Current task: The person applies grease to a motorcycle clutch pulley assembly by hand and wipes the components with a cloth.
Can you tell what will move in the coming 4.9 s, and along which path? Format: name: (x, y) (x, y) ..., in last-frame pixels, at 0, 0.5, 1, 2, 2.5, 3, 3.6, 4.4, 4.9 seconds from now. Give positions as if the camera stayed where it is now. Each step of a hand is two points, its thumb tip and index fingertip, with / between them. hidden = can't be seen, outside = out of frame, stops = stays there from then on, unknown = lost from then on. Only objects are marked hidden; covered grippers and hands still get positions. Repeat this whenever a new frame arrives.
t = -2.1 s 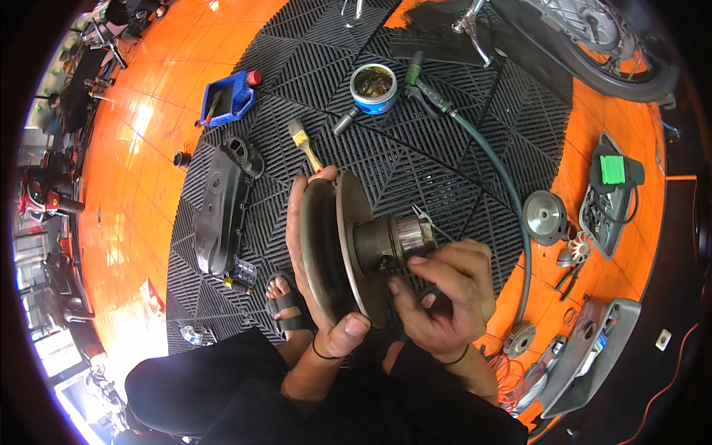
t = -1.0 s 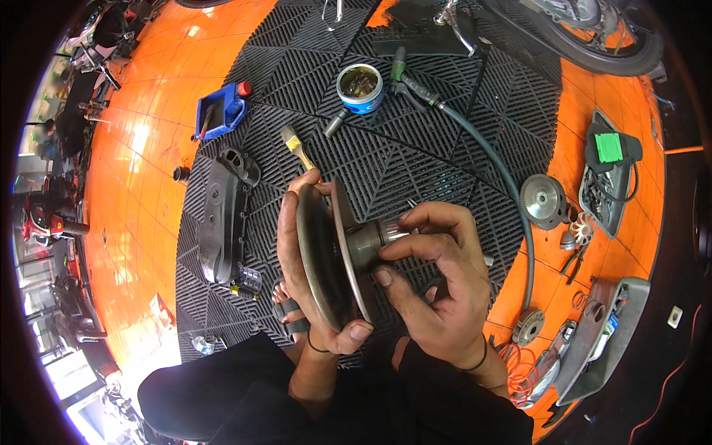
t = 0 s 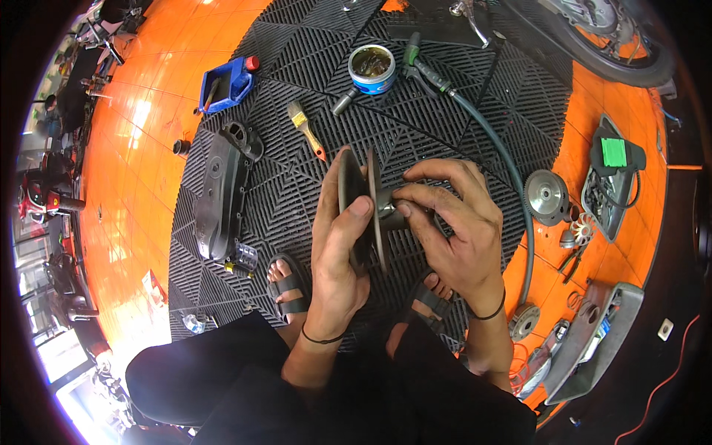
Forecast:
metal clutch pulley assembly: (372, 208) (391, 217) (397, 202) (386, 215) (397, 209) (382, 212) stops
left hand: (356, 203)/(348, 164) (365, 179)/(389, 172) (399, 195)/(391, 175) (412, 284)/(371, 158) (425, 267)/(366, 150) (417, 288)/(342, 144) (428, 269)/(324, 150) (431, 279)/(316, 157) (430, 270)/(326, 155)
right hand: (407, 208)/(406, 191) (410, 235)/(408, 193) (417, 237)/(413, 203) (413, 244)/(410, 208) (421, 226)/(423, 207) (415, 236)/(428, 210) (420, 248)/(425, 231) (418, 248)/(418, 228) (418, 259)/(421, 232)

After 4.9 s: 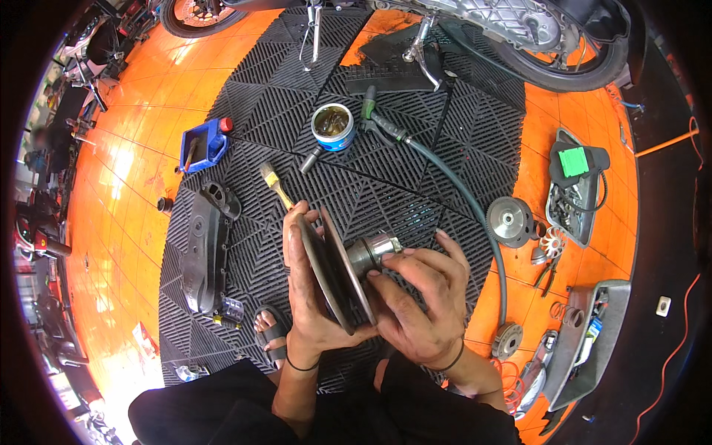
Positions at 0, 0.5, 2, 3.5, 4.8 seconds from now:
metal clutch pulley assembly: (344, 267) (342, 263) (349, 265) (355, 256) (338, 265)
left hand: (393, 307)/(290, 221) (384, 305)/(291, 217) (355, 298)/(325, 213) (356, 287)/(324, 208) (339, 318)/(291, 213)
right hand: (379, 299)/(376, 276) (382, 296)/(371, 282) (383, 272)/(380, 258) (386, 266)/(382, 256) (365, 285)/(374, 271)

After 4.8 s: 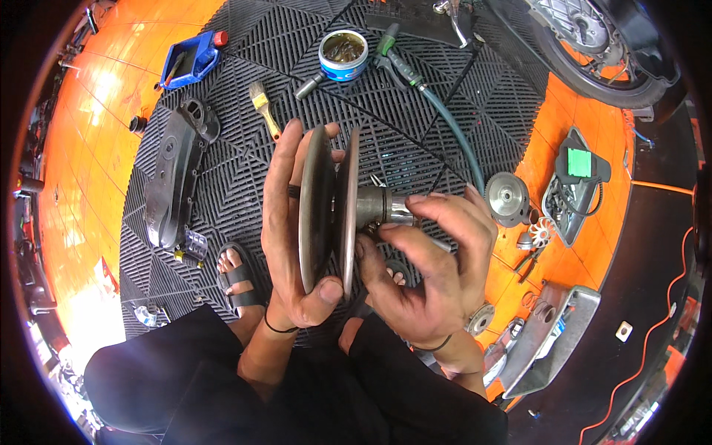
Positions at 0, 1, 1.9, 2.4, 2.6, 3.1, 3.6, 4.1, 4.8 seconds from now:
metal clutch pulley assembly: (344, 209) (330, 226) (336, 233) (346, 229) (342, 227) (345, 220) (337, 216) (329, 212) (332, 219)
small metal guide pin: hidden hidden hidden hidden (370, 250) (372, 243) (355, 238) (338, 232) hidden
left hand: (343, 285)/(288, 133) (346, 323)/(236, 145) (358, 341)/(282, 140) (373, 321)/(296, 123) (365, 331)/(289, 124) (366, 313)/(302, 124) (370, 300)/(292, 122) (350, 278)/(282, 127) (368, 308)/(256, 136)
right hand: (369, 240)/(392, 226) (357, 255)/(402, 186) (356, 270)/(389, 197) (367, 262)/(400, 190) (362, 267)/(396, 193) (365, 266)/(406, 179) (355, 253)/(403, 175) (345, 245)/(404, 172) (349, 247)/(397, 220)

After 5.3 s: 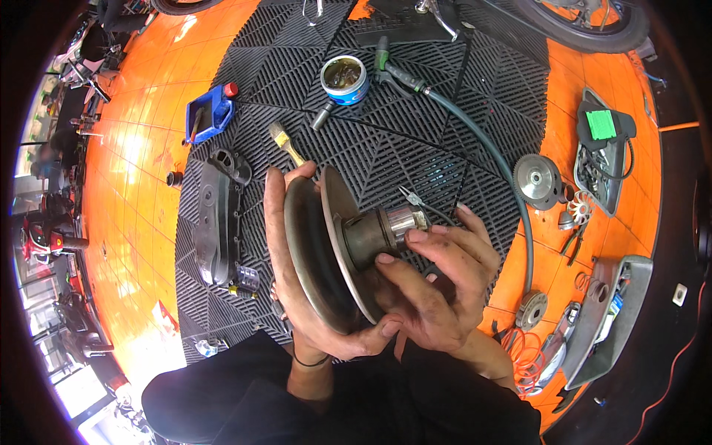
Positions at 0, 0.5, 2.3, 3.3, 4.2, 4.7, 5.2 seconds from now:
metal clutch pulley assembly: (343, 244) (341, 247) (350, 235) (378, 239) (386, 235) (379, 228) (375, 225)
small metal guide pin: hidden (379, 264) hidden (393, 232) hidden hidden hidden
left hand: (392, 321)/(261, 179) (396, 334)/(252, 182) (397, 302)/(274, 171) (331, 206)/(370, 198) (380, 218)/(360, 188) (386, 222)/(342, 182) (385, 225)/(334, 178)
right hand: (371, 280)/(378, 262) (386, 273)/(397, 259) (390, 271)/(383, 258) (405, 221)/(400, 206) (422, 227)/(408, 216) (413, 242)/(406, 215) (405, 223)/(405, 214)

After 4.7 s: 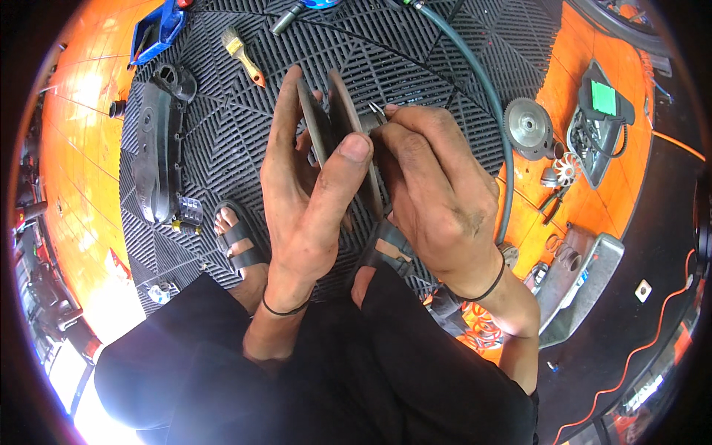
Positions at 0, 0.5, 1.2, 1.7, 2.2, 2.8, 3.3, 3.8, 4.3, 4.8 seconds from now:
metal clutch pulley assembly: (347, 145) (341, 139) (338, 154) (331, 155) (327, 141) (326, 141) (344, 138) (332, 132) (334, 131) (327, 126)
small metal guide pin: hidden hidden (400, 188) (400, 190) (398, 184) (396, 178) (469, 171) (437, 132) (445, 129) (399, 173)
left hand: (361, 132)/(300, 82) (358, 139)/(290, 76) (403, 297)/(220, 78) (382, 304)/(216, 81) (396, 260)/(216, 64) (330, 216)/(247, 65) (218, 140)/(315, 84) (208, 126)/(317, 75) (280, 129)/(323, 83) (334, 157)/(299, 82)
right hand: (393, 168)/(389, 129) (383, 142)/(386, 127) (385, 198)/(438, 156) (387, 198)/(433, 166) (404, 197)/(409, 168) (390, 192)/(416, 170) (462, 183)/(476, 161) (421, 150)/(446, 131) (437, 145)/(452, 127) (394, 198)/(401, 174)

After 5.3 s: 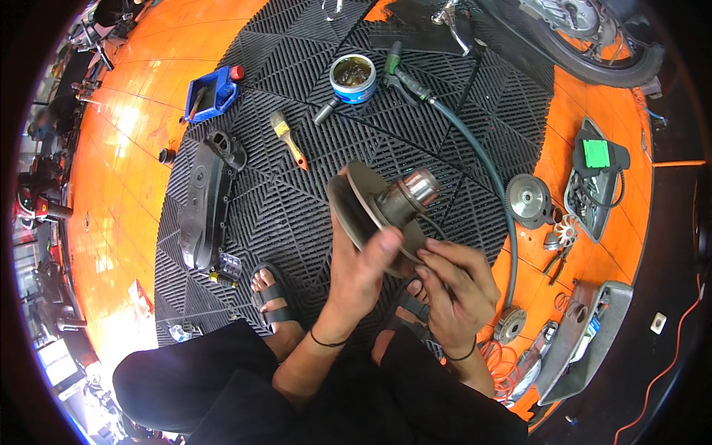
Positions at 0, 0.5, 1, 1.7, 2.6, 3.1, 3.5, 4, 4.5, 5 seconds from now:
metal clutch pulley assembly: (379, 214) (371, 206) (381, 240) (411, 246) (416, 250) (390, 225) (398, 229) (402, 232) (407, 237) (407, 238)
left hand: (384, 225)/(370, 184) (385, 231)/(345, 172) (424, 313)/(319, 182) (432, 331)/(372, 165) (420, 291)/(388, 179) (403, 261)/(361, 166) (414, 268)/(366, 167) (422, 270)/(373, 169) (425, 284)/(377, 171) (427, 285)/(374, 171)
right hand: (418, 269)/(422, 253) (425, 257)/(430, 232) (401, 292)/(403, 261) (422, 280)/(418, 259) (415, 276)/(420, 253) (446, 257)/(449, 243) (485, 243)/(475, 225) (464, 251)/(467, 234) (432, 255)/(445, 235) (432, 257)/(434, 237)

